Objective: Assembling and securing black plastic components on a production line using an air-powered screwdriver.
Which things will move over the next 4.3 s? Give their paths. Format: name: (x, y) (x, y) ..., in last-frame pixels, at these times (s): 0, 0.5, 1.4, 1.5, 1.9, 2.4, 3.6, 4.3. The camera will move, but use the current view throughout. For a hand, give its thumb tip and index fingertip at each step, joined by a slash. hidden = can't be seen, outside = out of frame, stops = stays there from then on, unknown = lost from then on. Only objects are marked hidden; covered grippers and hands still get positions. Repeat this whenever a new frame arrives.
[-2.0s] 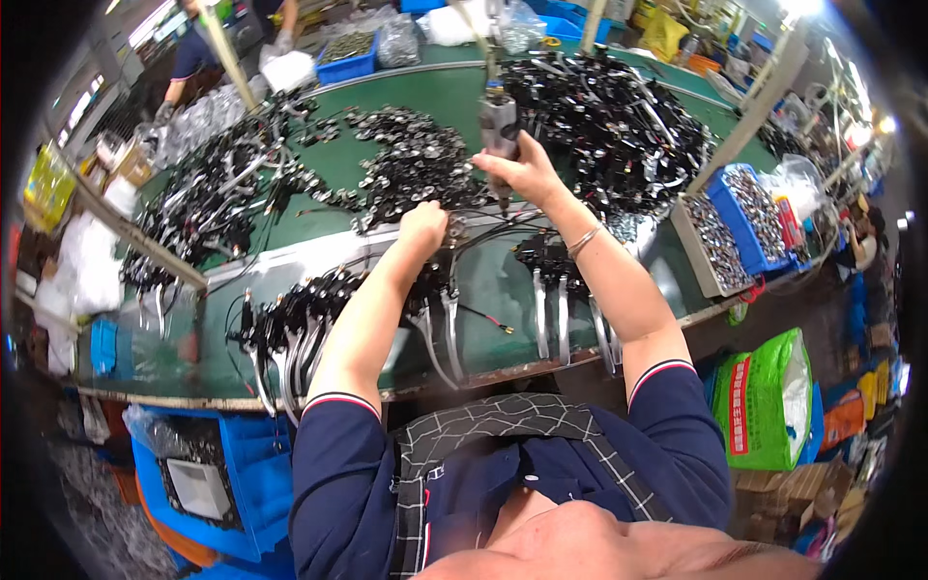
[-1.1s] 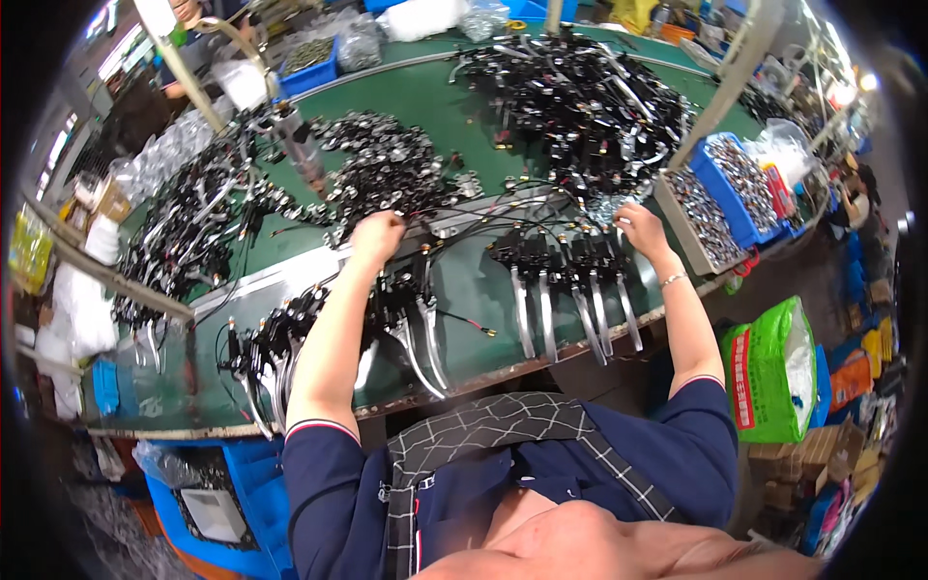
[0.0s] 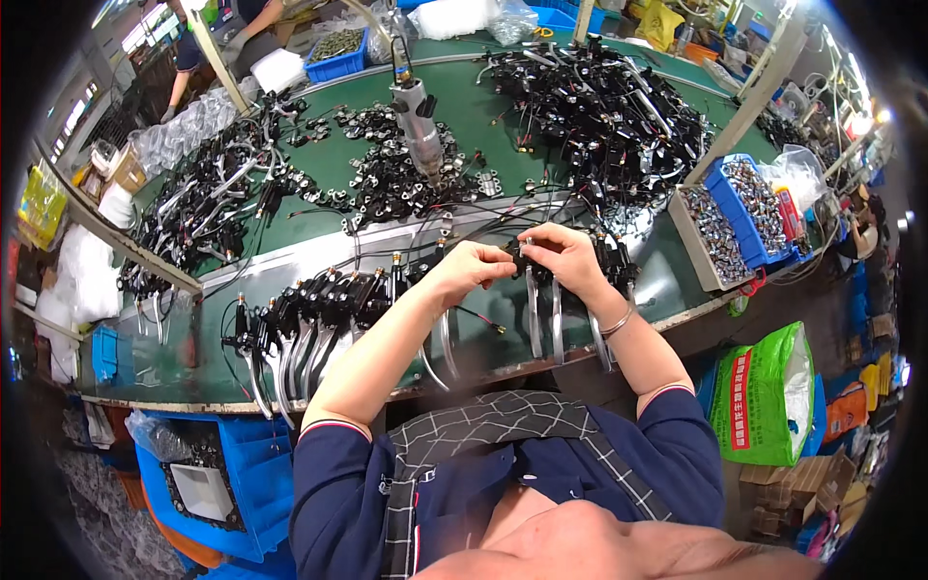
grey pneumatic screwdriver: (418, 128) (418, 128) (418, 128) (418, 128) (418, 128) (358, 149) (512, 163) (506, 165)
silver brake lever with black housing: (532, 290) (532, 290) (532, 290) (532, 290) (532, 290) (532, 290) (509, 286) (504, 290)
small black clamp: (515, 261) (510, 271) (502, 272) (505, 271) (509, 272) (493, 248) (515, 251) (514, 253)
small silver screw: (525, 242) (517, 259) (506, 273) (507, 274) hidden hidden hidden hidden
left hand: (515, 270)/(514, 272) (506, 280)/(507, 281) (502, 273)/(502, 268) (506, 277)/(504, 269) (499, 279)/(497, 265) (495, 254)/(490, 238) (515, 259)/(518, 249) (515, 260)/(513, 260)
right hand: (527, 250)/(523, 241) (527, 260)/(522, 248) (512, 280)/(517, 278) (512, 278)/(518, 275) (513, 281)/(514, 287) (361, 164)/(367, 138) (513, 184)/(510, 157) (504, 180)/(505, 161)

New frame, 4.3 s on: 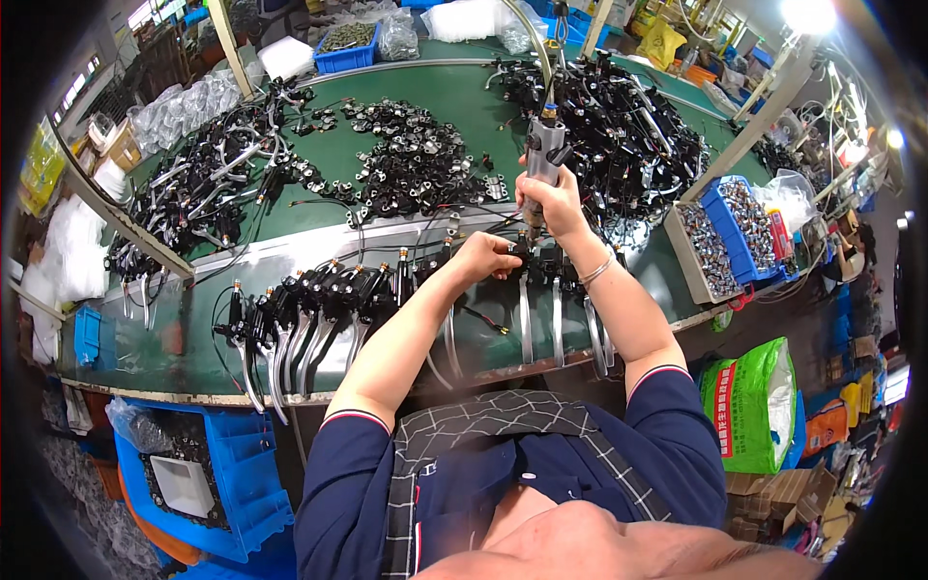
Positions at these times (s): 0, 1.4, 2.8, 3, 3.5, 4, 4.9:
grey pneumatic screwdriver: (542, 167) (521, 140) (502, 129) stops
silver brake lever with black housing: (523, 287) (507, 299) (507, 299) (507, 299) hidden hidden hidden
small black clamp: hidden hidden (519, 240) (520, 251) (526, 264) (518, 254) (513, 273)
small silver screw: hidden hidden hidden (575, 240) (533, 256) (521, 264) (518, 283)
left hand: (520, 262)/(518, 262) (458, 228)/(448, 217) (523, 250)/(519, 238) (523, 265)/(519, 246) (521, 278)/(521, 262) (515, 259)/(513, 256) (513, 271)/(516, 281)
right hand: (521, 182)/(523, 164) (493, 169)/(495, 143) (636, 240)/(636, 232) (585, 242)/(580, 234) (542, 256)/(540, 251) (526, 273)/(525, 262) (523, 289)/(532, 283)

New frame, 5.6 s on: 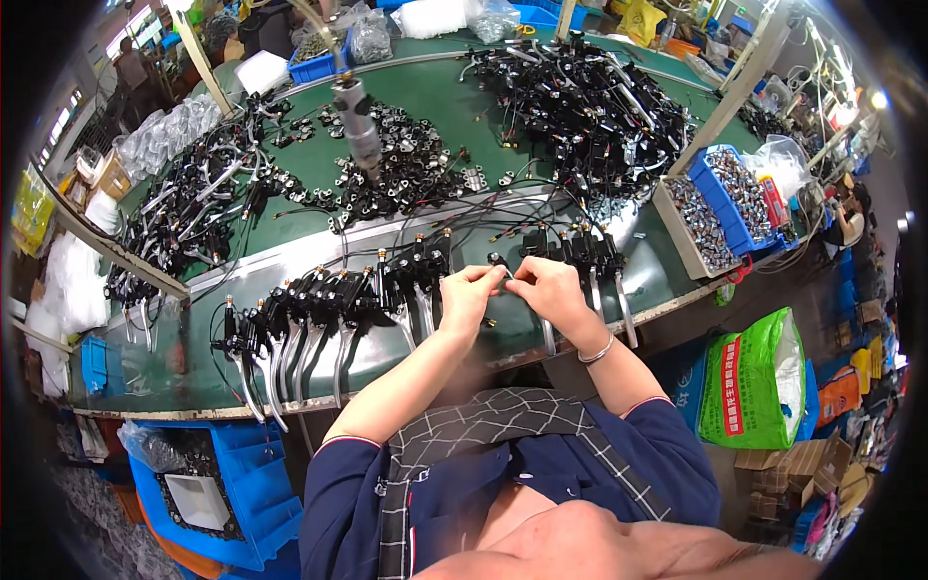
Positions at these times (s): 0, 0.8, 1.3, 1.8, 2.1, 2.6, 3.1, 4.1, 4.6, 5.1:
grey pneumatic screwdriver: (357, 123) (357, 123) (466, 120) (541, 145) (530, 143) (518, 156) (499, 160) (379, 112) stops
silver brake lever with black housing: (547, 326) (547, 326) (540, 272) (540, 275) (512, 274) (511, 276) (517, 277) (464, 288) stops
silver brake lever with black housing: (573, 287) (573, 287) (573, 287) (573, 287) (573, 287) (573, 287) (573, 287) (573, 287) (507, 296) (495, 305)
silver brake lever with black housing: (593, 278) (593, 278) (593, 278) (593, 278) (593, 278) (593, 278) (593, 278) (593, 278) (531, 279) (517, 285)
silver brake lever with black housing: (619, 278) (619, 278) (619, 278) (619, 278) (619, 278) (619, 278) (619, 278) (619, 278) (579, 303) (553, 297)
small black clamp: (497, 264) (509, 284) (529, 248) (530, 250) (508, 242) (507, 240) (514, 250) hidden hidden hidden
left hand: (501, 267)/(501, 270) (505, 296)/(505, 279) (530, 256)/(523, 239) (532, 258)/(535, 252) (510, 254)/(514, 248) (510, 251)/(509, 247) (515, 256)/(513, 256) (389, 207)/(390, 200) (398, 205)/(389, 199) (353, 224)/(353, 221)
right hand: (507, 284)/(524, 278) (514, 296)/(529, 292) (455, 150)/(458, 128) (523, 180)/(520, 159) (508, 165)/(508, 141) (502, 175)/(501, 156) (485, 180)/(483, 158) (595, 239)/(605, 218) (515, 268)/(532, 238) (636, 235)/(638, 227)

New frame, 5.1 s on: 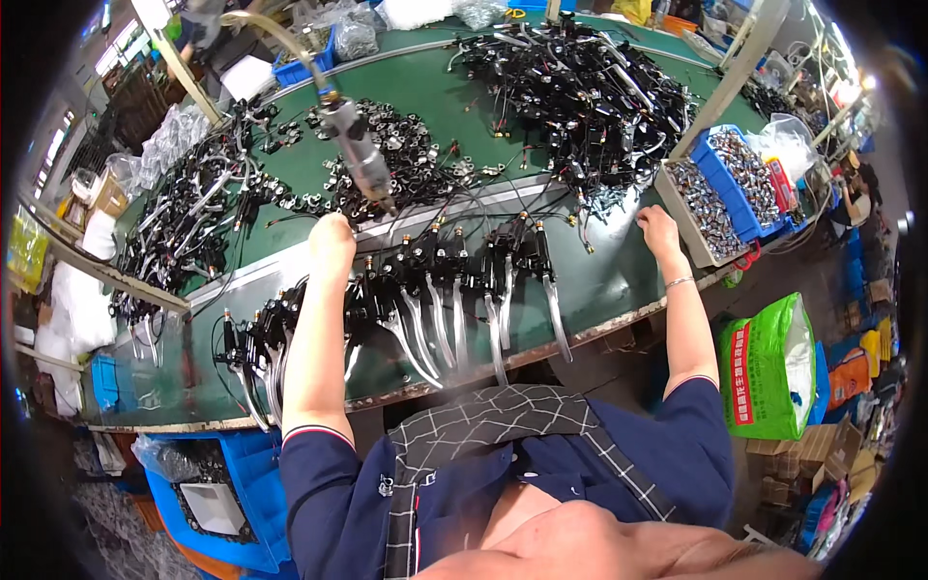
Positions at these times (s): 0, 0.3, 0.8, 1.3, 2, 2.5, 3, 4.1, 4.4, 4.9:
grey pneumatic screwdriver: (357, 151) (357, 151) (357, 151) (357, 151) (357, 151) (357, 151) (357, 151) (517, 176) (511, 178) (488, 195)
silver brake lever with black housing: (489, 304) (489, 304) (489, 304) (489, 304) (501, 306) (514, 307) stops
small black clamp: hidden (422, 243) (478, 269) (477, 269) (483, 274) (502, 274) (499, 280) stops
left hand: (345, 227)/(345, 224) (412, 249)/(417, 235) (475, 274)/(474, 262) (470, 277)/(469, 267) (482, 290)/(479, 269) (504, 288)/(501, 272) (509, 286)/(508, 281) (496, 285)/(492, 271) (496, 283)/(492, 271) (498, 284)/(493, 288)
right hand: (640, 221)/(641, 213) (644, 221)/(645, 214) (500, 269)/(494, 256) (496, 261)/(491, 251) (496, 273)/(490, 262) (524, 266)/(517, 257) (493, 275)/(499, 274) (483, 194)/(477, 175) (477, 198)/(474, 181) (449, 220)/(445, 200)

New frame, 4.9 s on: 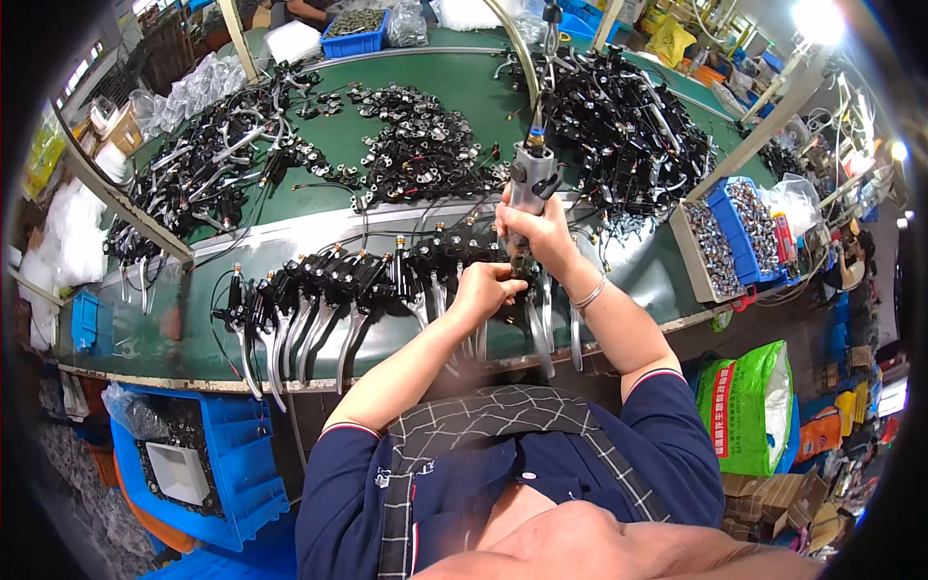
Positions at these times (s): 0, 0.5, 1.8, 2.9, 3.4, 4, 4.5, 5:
grey pneumatic screwdriver: (528, 200) (526, 147) (369, 107) (369, 107) (369, 107) (369, 107) (465, 107) (599, 164)
silver brake lever with black housing: (547, 284) (547, 284) (547, 284) (547, 284) (564, 279) (579, 282) (557, 278) (553, 275)
small black clamp: hidden hidden (371, 181) (539, 237) (551, 238) (556, 239) (539, 245) (550, 246)
left hand: (523, 285)/(516, 289) (387, 187)/(395, 182) (374, 184)/(374, 180) (534, 256)/(534, 239) (547, 261)/(546, 252) (567, 260)/(563, 256) (550, 261)/(546, 250) (549, 260)/(546, 254)
right hand: (502, 212)/(499, 194) (501, 162)/(506, 138) (623, 242)/(622, 241) (553, 241)/(549, 237) (567, 228)/(568, 221) (565, 240)/(570, 235) (444, 113)/(449, 89) (579, 171)/(580, 152)

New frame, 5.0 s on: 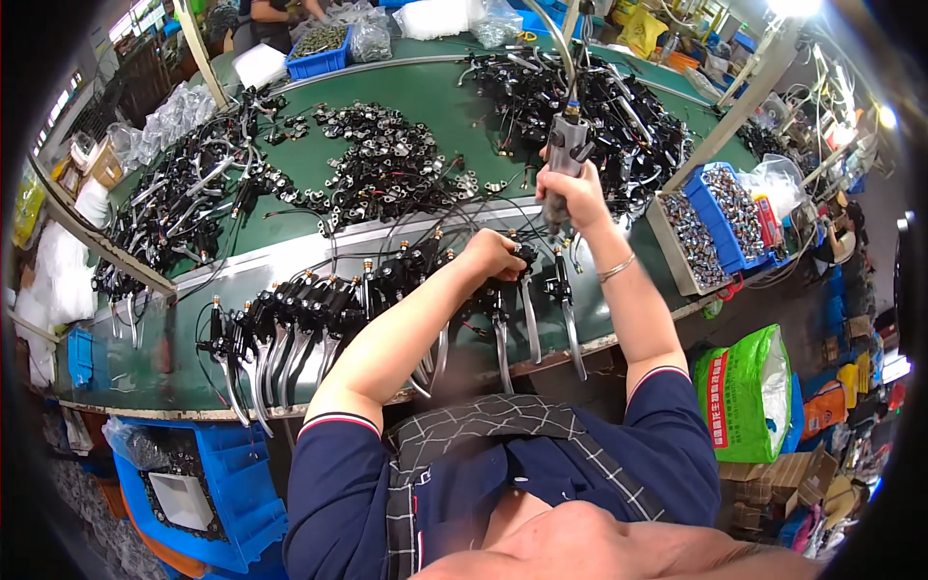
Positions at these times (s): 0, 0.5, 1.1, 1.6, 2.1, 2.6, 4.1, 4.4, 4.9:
grey pneumatic screwdriver: (563, 167) (558, 172) (559, 176) (535, 175) (539, 145) (430, 136) (394, 124) stops
silver brake lever with black housing: (523, 284) (527, 285) (528, 286) (530, 288) (527, 293) (524, 313) stops
small black clamp: hidden hidden hidden hidden hidden hidden hidden (431, 255) (451, 290)
small silver screw: hidden hidden hidden hidden hidden hidden (608, 215) (473, 266) (466, 282)
left hand: (522, 268)/(519, 262) (520, 265)/(517, 263) (521, 264)/(516, 264) (524, 266)/(517, 265) (520, 262)/(514, 246) (338, 222)/(338, 219) (335, 230)/(331, 225) (426, 265)/(423, 255) (442, 295)/(437, 294)
right hand: (541, 177)/(541, 157) (541, 179)/(538, 161) (541, 180)/(540, 168) (517, 183)/(516, 173) (510, 155)/(518, 137) (426, 160)/(439, 135) (610, 216)/(611, 209) (489, 263)/(480, 257) (473, 286)/(466, 281)

